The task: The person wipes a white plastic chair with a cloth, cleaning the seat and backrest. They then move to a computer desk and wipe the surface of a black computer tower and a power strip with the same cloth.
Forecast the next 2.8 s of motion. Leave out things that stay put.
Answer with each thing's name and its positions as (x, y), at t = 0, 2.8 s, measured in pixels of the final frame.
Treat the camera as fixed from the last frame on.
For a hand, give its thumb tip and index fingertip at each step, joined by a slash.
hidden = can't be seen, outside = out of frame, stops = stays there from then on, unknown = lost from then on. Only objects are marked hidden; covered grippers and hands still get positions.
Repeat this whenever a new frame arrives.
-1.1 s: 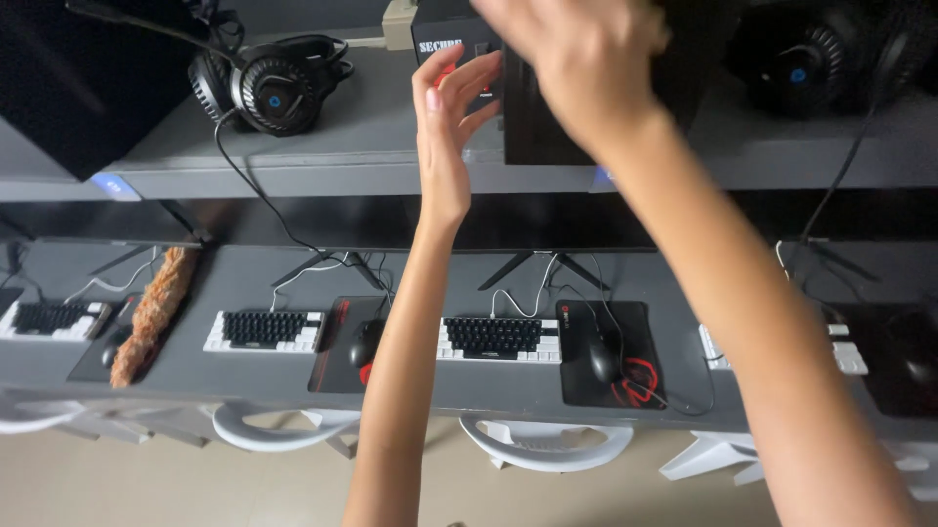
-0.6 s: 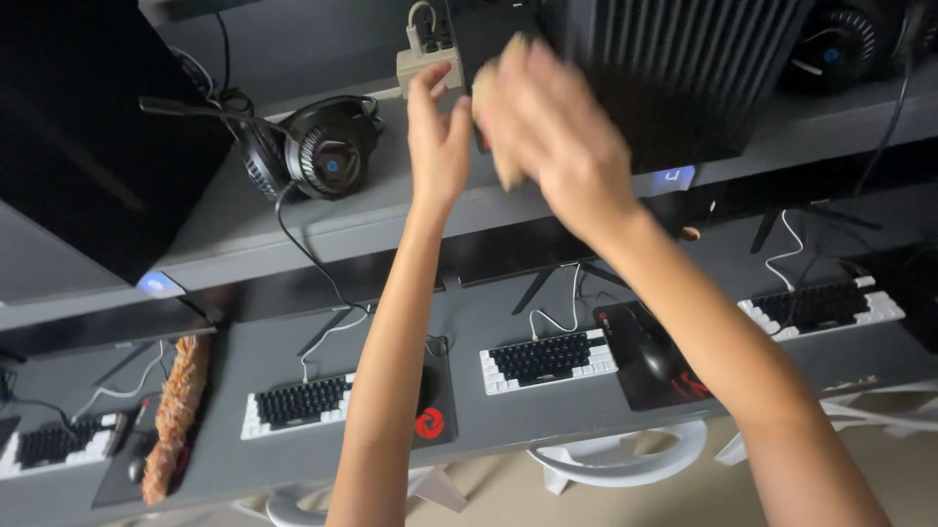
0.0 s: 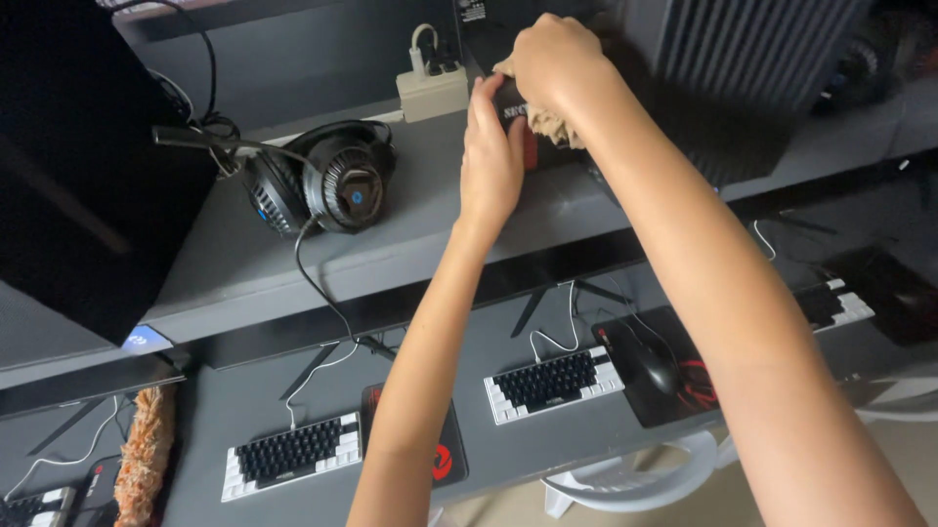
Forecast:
beige cleaning cloth: (551, 123) (551, 65)
left hand: (519, 118)/(492, 73) (554, 111)/(513, 84)
right hand: (535, 73)/(538, 63) (546, 12)/(554, 21)

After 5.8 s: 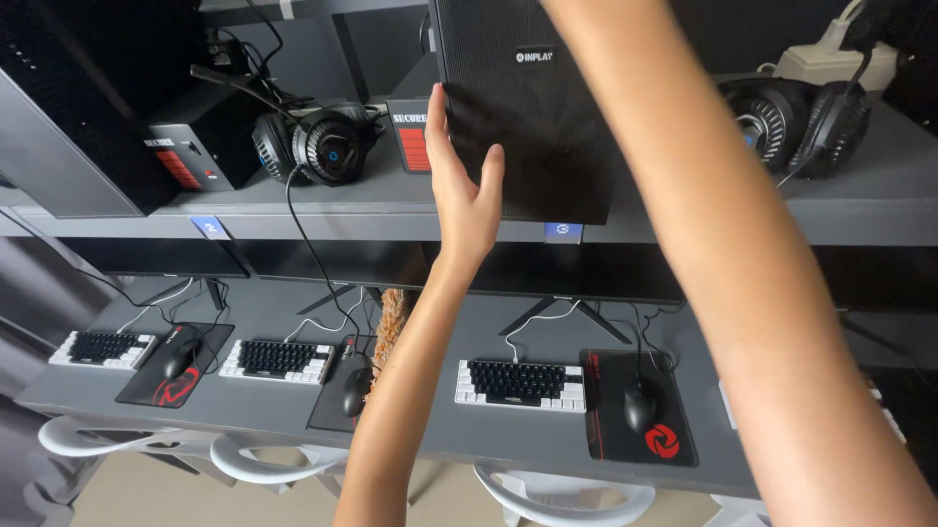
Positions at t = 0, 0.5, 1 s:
left hand: (495, 149)/(437, 88) (483, 145)/(433, 88) (442, 133)/(439, 90)

